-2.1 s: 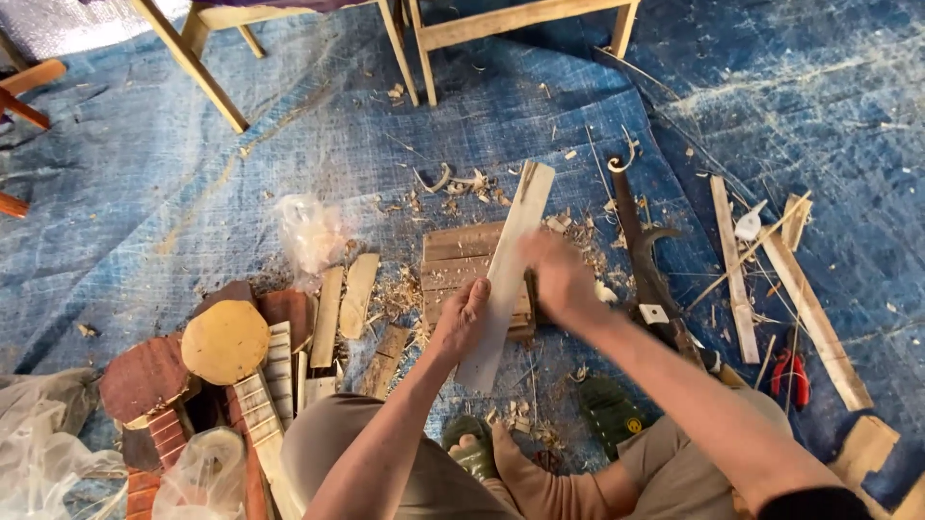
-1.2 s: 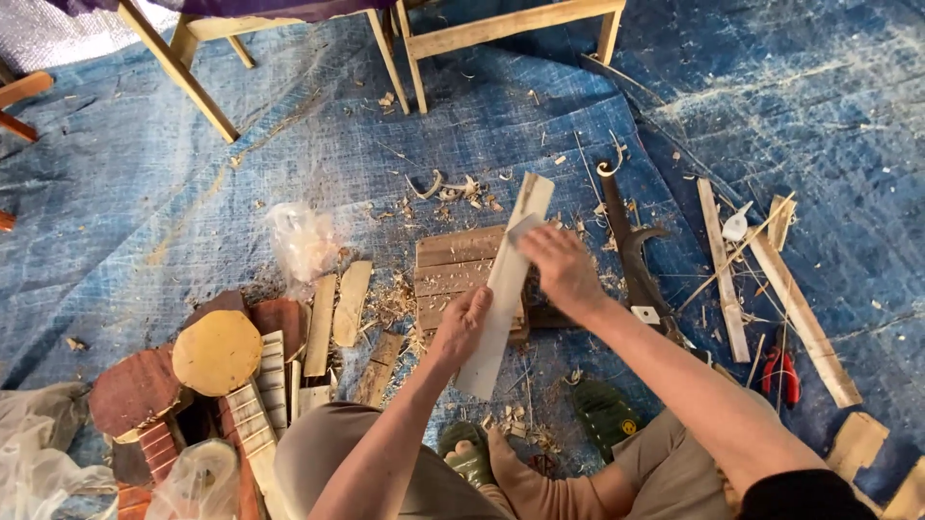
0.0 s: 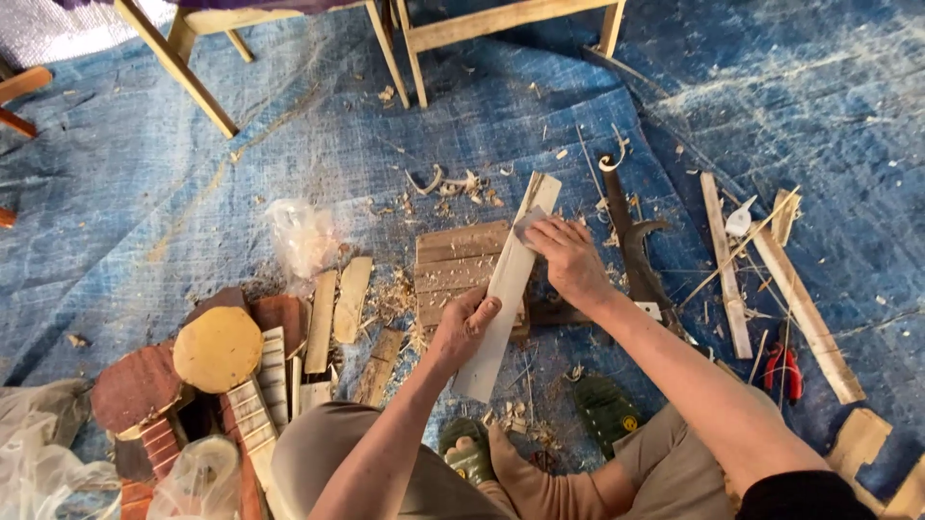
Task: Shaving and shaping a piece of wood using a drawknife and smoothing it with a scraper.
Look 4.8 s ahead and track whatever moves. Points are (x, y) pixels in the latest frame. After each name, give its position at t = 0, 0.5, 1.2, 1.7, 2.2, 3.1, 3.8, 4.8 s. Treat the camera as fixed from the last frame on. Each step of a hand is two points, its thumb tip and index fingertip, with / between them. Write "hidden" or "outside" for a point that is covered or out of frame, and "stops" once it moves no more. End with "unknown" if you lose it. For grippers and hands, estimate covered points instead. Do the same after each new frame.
pale tapered wooden slat: (507, 285) (506, 284) (429, 289) (431, 295) (432, 285) stops
small piece of sandpaper: (530, 227) (534, 236) (526, 276) (533, 251) (482, 255) (503, 260) (546, 242) (564, 250)
left hand: (499, 298)/(498, 288) (493, 292)/(496, 284) (483, 284)/(465, 274) (463, 275)/(461, 254) (457, 264)/(453, 242) (447, 270)/(449, 251) (455, 274)/(455, 253) (459, 272)/(456, 251)
right hand: (539, 245)/(517, 239) (543, 263)/(523, 250) (549, 295)/(526, 278) (528, 272)/(515, 264) (493, 265)/(482, 259) (512, 281)/(492, 266) (548, 269)/(534, 243) (578, 263)/(562, 232)

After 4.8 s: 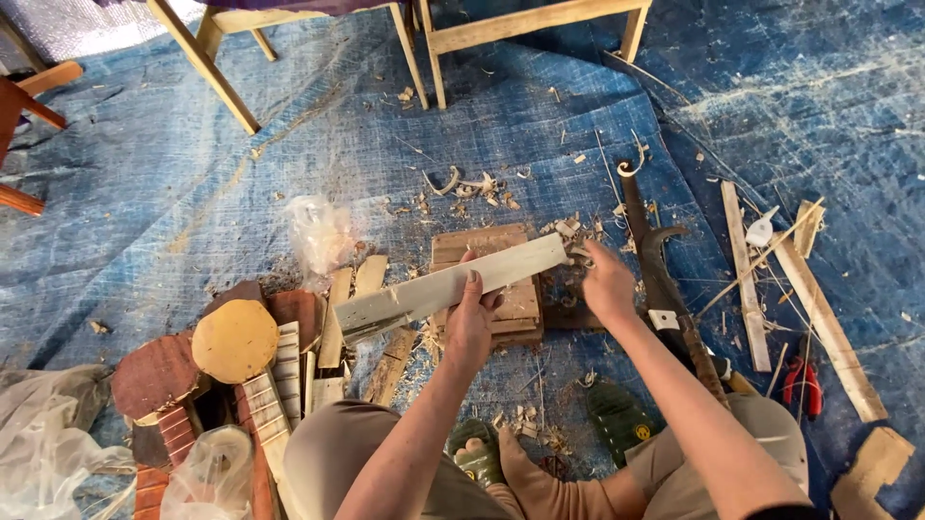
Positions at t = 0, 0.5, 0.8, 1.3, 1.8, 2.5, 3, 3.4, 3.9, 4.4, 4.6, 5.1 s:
pale tapered wooden slat: (451, 286) (449, 290) (456, 287) (460, 287) (460, 289) (453, 286) (460, 290) (462, 284) (506, 269) (536, 294) (532, 297) (528, 302)
small piece of sandpaper: (578, 254) (542, 248) (489, 266) (492, 269) (529, 259) (491, 280) (519, 280) (583, 270) (538, 309) (543, 268) (523, 308) (523, 315)
left hand: (472, 275)/(469, 254) (465, 277)/(472, 255) (463, 274)/(471, 251) (466, 274)/(474, 249) (472, 274)/(475, 250) (454, 272)/(463, 249) (474, 271)/(479, 251) (478, 280)/(484, 271) (521, 295)/(512, 288) (519, 298)/(522, 288) (512, 291)/(521, 302) (508, 284)/(513, 296)
right hand: (592, 268)/(576, 236) (543, 270)/(529, 244) (508, 290)/(480, 269) (508, 288)/(481, 273) (538, 275)/(514, 260) (505, 304)/(488, 279) (543, 301)/(528, 271) (590, 292)/(578, 266) (530, 325)/(528, 302) (553, 288)/(533, 276) (537, 334)/(516, 313) (544, 326)/(517, 310)

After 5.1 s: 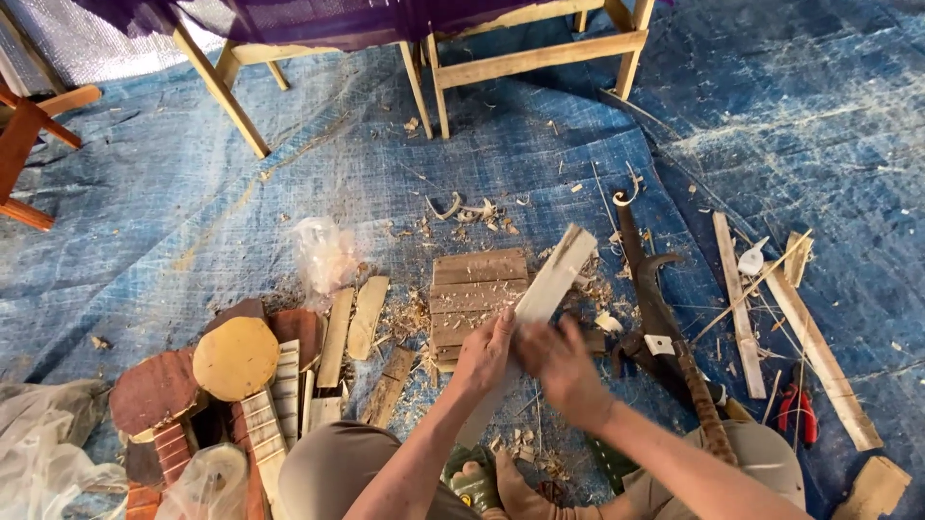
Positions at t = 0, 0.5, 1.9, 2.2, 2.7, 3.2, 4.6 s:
pale tapered wooden slat: (528, 324) (522, 328) (513, 335) (513, 341) (510, 330) (510, 327) (523, 334)
small piece of sandpaper: (522, 337) (526, 318) (513, 352) (504, 375) (502, 354) (495, 368) (530, 318)
left hand: (508, 305)/(513, 317) (505, 316)/(515, 320) (498, 320)/(502, 321) (495, 315)/(502, 328) (490, 300)/(503, 319) (488, 299)/(508, 324) (498, 306)/(513, 315)
right hand: (543, 348)/(516, 331) (543, 334)/(516, 325) (524, 359)/(506, 355) (519, 389)/(499, 379) (508, 368)/(487, 356) (506, 378)/(489, 366) (536, 343)/(519, 326)

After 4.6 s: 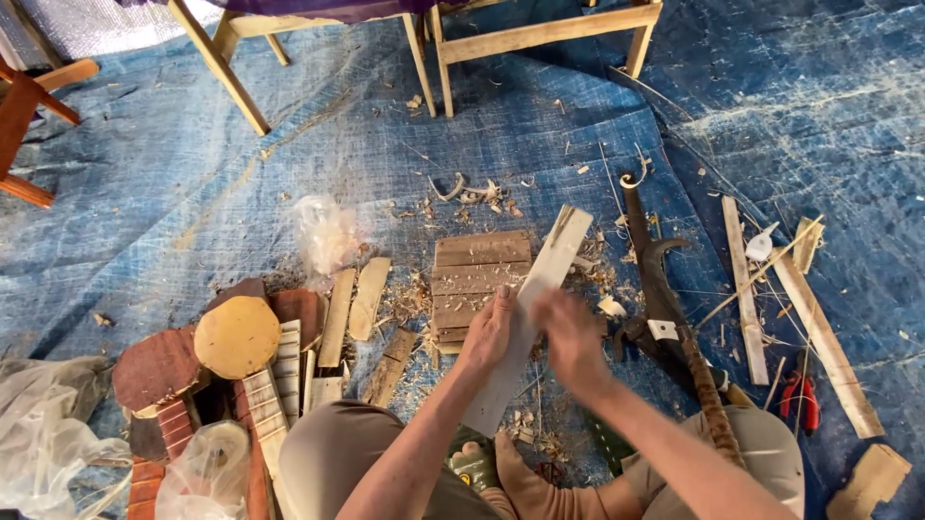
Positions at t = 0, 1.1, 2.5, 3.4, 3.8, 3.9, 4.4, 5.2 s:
pale tapered wooden slat: (529, 316) (523, 312) (521, 313) (513, 297) (528, 311) (522, 303) (535, 330) (531, 319)
small piece of sandpaper: (536, 300) (523, 301) (511, 320) (549, 317) (560, 254) (524, 294) (565, 240) (550, 306)
left hand: (504, 288)/(518, 298) (503, 282)/(522, 301) (490, 280)/(514, 298) (510, 291)/(523, 292) (516, 296)/(534, 337) (515, 289)/(533, 327) (519, 297)/(556, 343) (504, 298)/(547, 324)
right hand: (542, 325)/(525, 308) (534, 322)/(516, 300) (528, 325)/(511, 312) (578, 380)/(544, 343) (558, 276)/(543, 260) (534, 321)/(512, 302) (574, 268)/(550, 246) (554, 321)/(545, 303)

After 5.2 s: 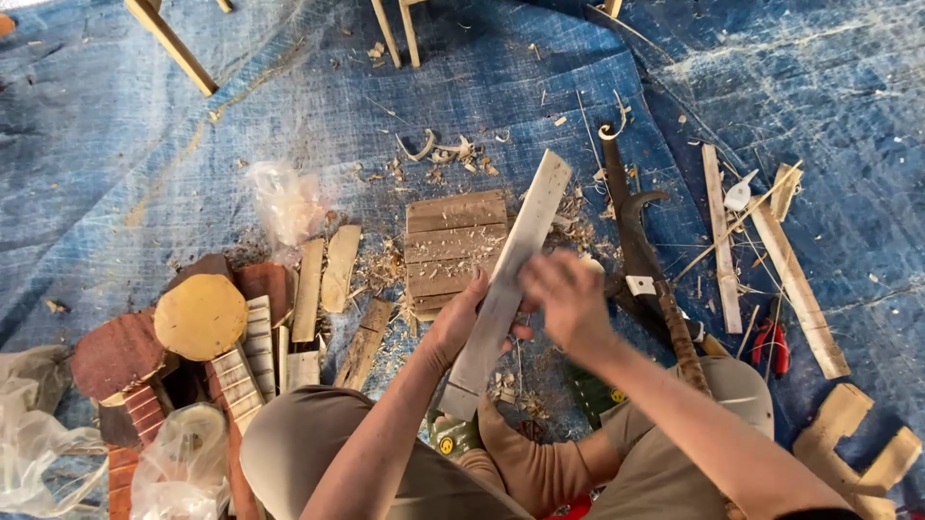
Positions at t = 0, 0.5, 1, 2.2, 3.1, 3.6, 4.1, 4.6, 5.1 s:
pale tapered wooden slat: (506, 285) (507, 294) (515, 305) (522, 293) (496, 298) (511, 309) (450, 222) (407, 203) (470, 178)
small piece of sandpaper: (525, 270) (541, 235) (556, 221) (597, 168) (516, 251) (567, 197) (472, 349) (540, 281) (603, 290)
left hand: (477, 265)/(522, 289) (486, 268)/(526, 298) (497, 277)/(527, 317) (484, 272)/(526, 321) (470, 270)/(512, 307) (495, 277)/(522, 317) (474, 261)/(473, 254) (481, 224)/(467, 202) (529, 215)/(517, 195)
right hand: (529, 285)/(520, 268) (553, 270)/(531, 249) (550, 252)/(542, 240) (613, 191)/(590, 178) (530, 275)/(510, 262) (572, 222)/(556, 205) (498, 380)/(476, 353) (560, 301)/(551, 278) (607, 301)/(629, 262)

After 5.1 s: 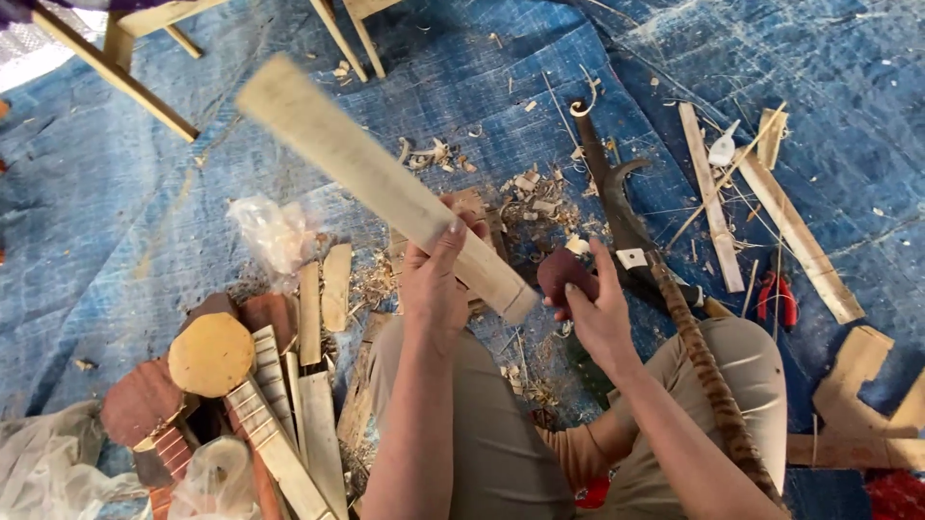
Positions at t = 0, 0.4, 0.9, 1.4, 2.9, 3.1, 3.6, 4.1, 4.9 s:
pale tapered wooden slat: (390, 194) (438, 160) (433, 165) (397, 245) (398, 283) (387, 267) (400, 250) (400, 249) (405, 281)
small piece of sandpaper: (565, 276) (550, 255) (541, 245) (492, 223) (443, 227) (439, 208) (412, 228) (446, 194) (475, 224)
left hand: (456, 220)/(446, 200) (502, 208)/(490, 188) (497, 208)/(488, 195) (437, 217)/(426, 202) (391, 263)/(394, 248) (369, 253)/(382, 233) (380, 239)/(393, 217) (375, 238)/(391, 218) (393, 267)/(401, 249)
right hand: (570, 287)/(588, 242) (549, 276)/(535, 260) (538, 268)/(534, 262) (498, 240)/(477, 231) (448, 240)/(423, 231) (436, 238)/(410, 227) (432, 240)/(406, 227) (459, 214)/(428, 197) (497, 249)/(477, 219)

